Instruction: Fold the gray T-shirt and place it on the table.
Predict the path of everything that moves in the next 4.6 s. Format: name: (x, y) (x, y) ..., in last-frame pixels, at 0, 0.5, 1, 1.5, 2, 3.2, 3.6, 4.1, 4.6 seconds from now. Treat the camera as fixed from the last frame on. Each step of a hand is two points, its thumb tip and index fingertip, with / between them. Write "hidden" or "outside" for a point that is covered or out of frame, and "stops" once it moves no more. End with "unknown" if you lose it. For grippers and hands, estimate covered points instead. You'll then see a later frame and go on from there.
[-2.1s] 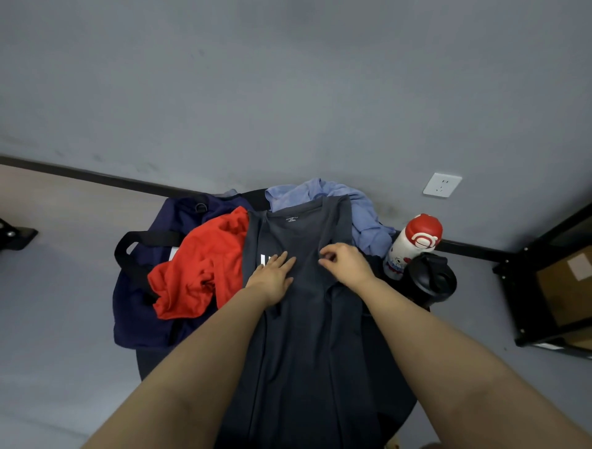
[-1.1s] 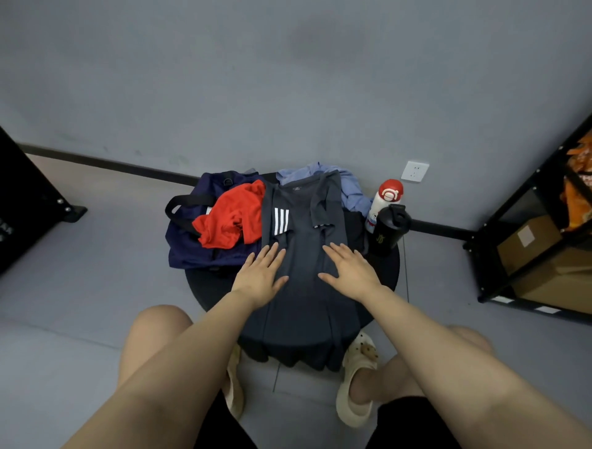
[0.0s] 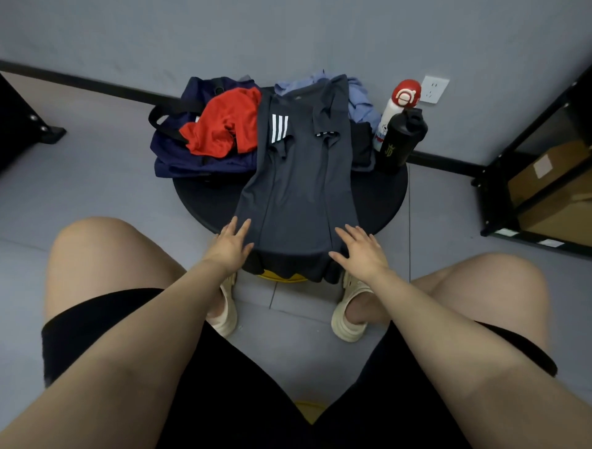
gray T-shirt: (300, 183) (299, 183) (301, 184) (301, 193) (303, 183) (305, 161) (308, 202) (310, 242) (307, 219)
left hand: (251, 240)/(246, 215) (237, 248)/(222, 235) (251, 267)/(246, 264) (242, 270)/(233, 259) (231, 245)/(246, 225) (247, 192)/(253, 192) (248, 224)/(248, 229) (243, 224)/(249, 226) (253, 171)/(256, 170)
right hand: (331, 249)/(338, 224) (340, 249)/(351, 244) (337, 254)/(343, 256) (343, 269)/(353, 261) (367, 263)/(350, 241) (372, 186)/(367, 181) (375, 217)/(368, 214) (371, 230)/(364, 225) (365, 173)/(360, 173)

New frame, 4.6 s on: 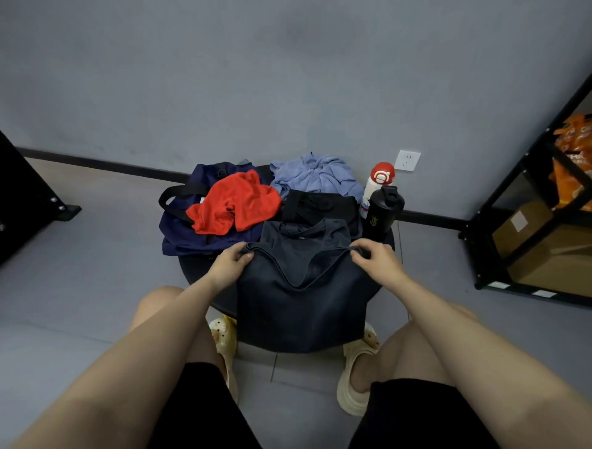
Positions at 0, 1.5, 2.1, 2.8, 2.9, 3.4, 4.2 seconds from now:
gray T-shirt: (302, 294) (303, 275) (303, 277) (302, 276) (302, 277) (303, 277) (305, 270)
left hand: (252, 255)/(255, 253) (278, 241)/(282, 231) (278, 278)/(274, 256) (271, 332)/(283, 291) (260, 330)/(280, 293) (265, 317)/(275, 299) (263, 294)/(267, 289)
right hand: (351, 252)/(347, 252) (332, 234)/(331, 233) (325, 282)/(325, 260) (334, 328)/(327, 289) (340, 336)/(328, 291) (330, 349)/(324, 305) (323, 317)/(304, 295)

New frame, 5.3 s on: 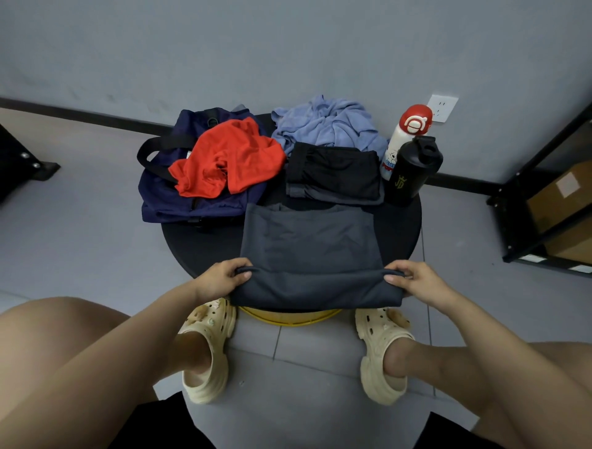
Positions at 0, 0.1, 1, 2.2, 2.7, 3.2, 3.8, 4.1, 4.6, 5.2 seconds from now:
gray T-shirt: (314, 261) (314, 265) (312, 244) (311, 253) (311, 256) (314, 256) (316, 257) (314, 254) (319, 245) (333, 240)
left hand: (251, 271)/(252, 276) (251, 275)/(253, 279) (243, 209)/(244, 212) (249, 233)/(237, 226) (282, 245)/(277, 221) (278, 244)/(271, 221) (258, 249)/(247, 250) (262, 234)/(255, 233) (295, 234)/(290, 216) (316, 231)/(311, 211)
right hand: (384, 277)/(381, 277) (384, 278)/(381, 278) (366, 210)/(370, 203) (367, 224)/(380, 220) (326, 245)/(330, 225) (340, 243)/(348, 223) (323, 256)/(326, 233) (317, 255)/(322, 232) (293, 208)/(297, 217) (347, 209)/(345, 201)

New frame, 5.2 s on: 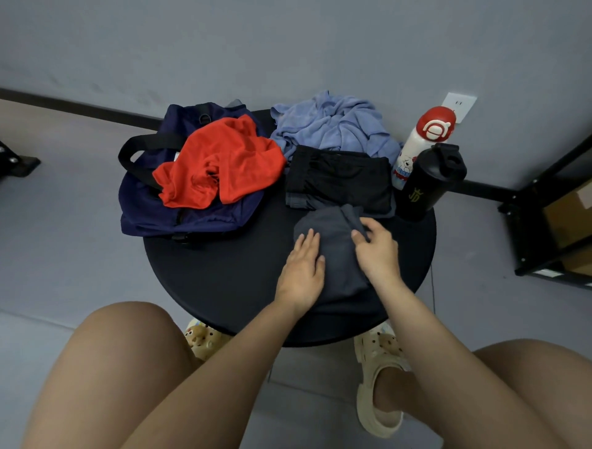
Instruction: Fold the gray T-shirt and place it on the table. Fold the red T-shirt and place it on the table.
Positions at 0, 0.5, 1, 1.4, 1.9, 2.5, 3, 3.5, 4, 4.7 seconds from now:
gray T-shirt: (339, 259) (350, 269) (344, 269) (344, 268) (364, 247) (372, 243) (358, 232) stops
red T-shirt: (219, 162) (219, 162) (219, 162) (219, 162) (219, 162) (219, 162) (219, 162) (221, 160) (226, 159) (188, 111)
left hand: (320, 253)/(315, 228) (339, 269)/(337, 242) (338, 271)/(334, 244) (321, 281)/(322, 254) (345, 259)/(342, 235) (348, 255)/(344, 229) (268, 205)/(258, 175) (165, 189)/(160, 177) (173, 178)/(170, 175) outside
right hand: (356, 229)/(354, 218) (373, 258)/(383, 237) (346, 272)/(353, 246) (347, 281)/(351, 254) (370, 257)/(371, 234) (371, 251)/(376, 224) (301, 211)/(305, 173) (210, 183)/(207, 149) (179, 199)/(185, 171) (125, 3)/outside

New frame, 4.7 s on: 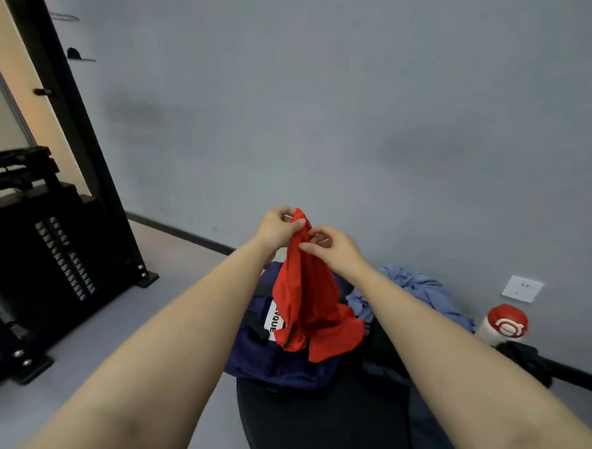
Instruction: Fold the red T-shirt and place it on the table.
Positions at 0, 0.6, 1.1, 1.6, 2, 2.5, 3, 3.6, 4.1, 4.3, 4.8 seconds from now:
red T-shirt: (310, 296) (338, 275) (390, 285) (413, 277) (430, 299) (430, 313) (389, 297) (395, 302) (403, 316) (399, 313) (399, 307)
left hand: (302, 221)/(302, 219) (352, 154)/(351, 139) (362, 210)/(370, 196) (335, 119)/(333, 125) (417, 87)/(399, 98) (327, 126)/(332, 113) (294, 48)/(299, 58) (239, 93)/(265, 107) (255, 105)/(284, 125) (292, 125)/(309, 113) (304, 76)/(306, 81)
right hand: (298, 246)/(305, 237) (374, 135)/(362, 133) (482, 63)/(475, 73) (560, 39)/(552, 65) outside outside outside outside outside outside outside

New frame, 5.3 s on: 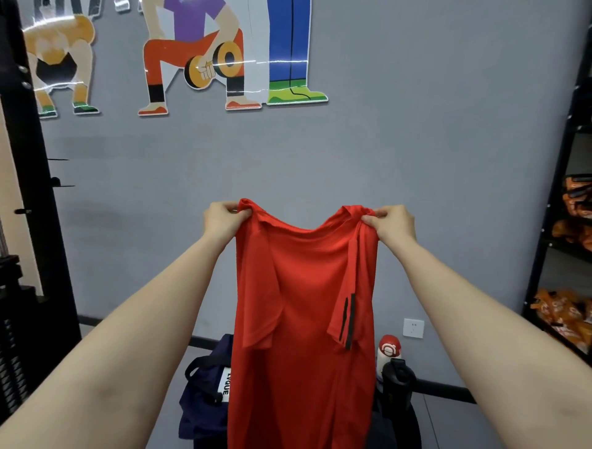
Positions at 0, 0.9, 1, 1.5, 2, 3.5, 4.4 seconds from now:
red T-shirt: (303, 335) (326, 393) (320, 395) (310, 423) (309, 418) (315, 412) (316, 431)
left hand: (248, 210)/(250, 206) (256, 240)/(260, 236) (258, 255)/(260, 253) (261, 304)/(261, 302) (266, 314)/(266, 316) (281, 347)/(279, 353) (287, 446)/(281, 428)
right hand: (364, 216)/(368, 217) (389, 251)/(393, 253) (379, 267)/(384, 270) (355, 309)/(359, 311) (347, 312)/(350, 314) (339, 335)/(344, 337) (347, 433)/(354, 426)

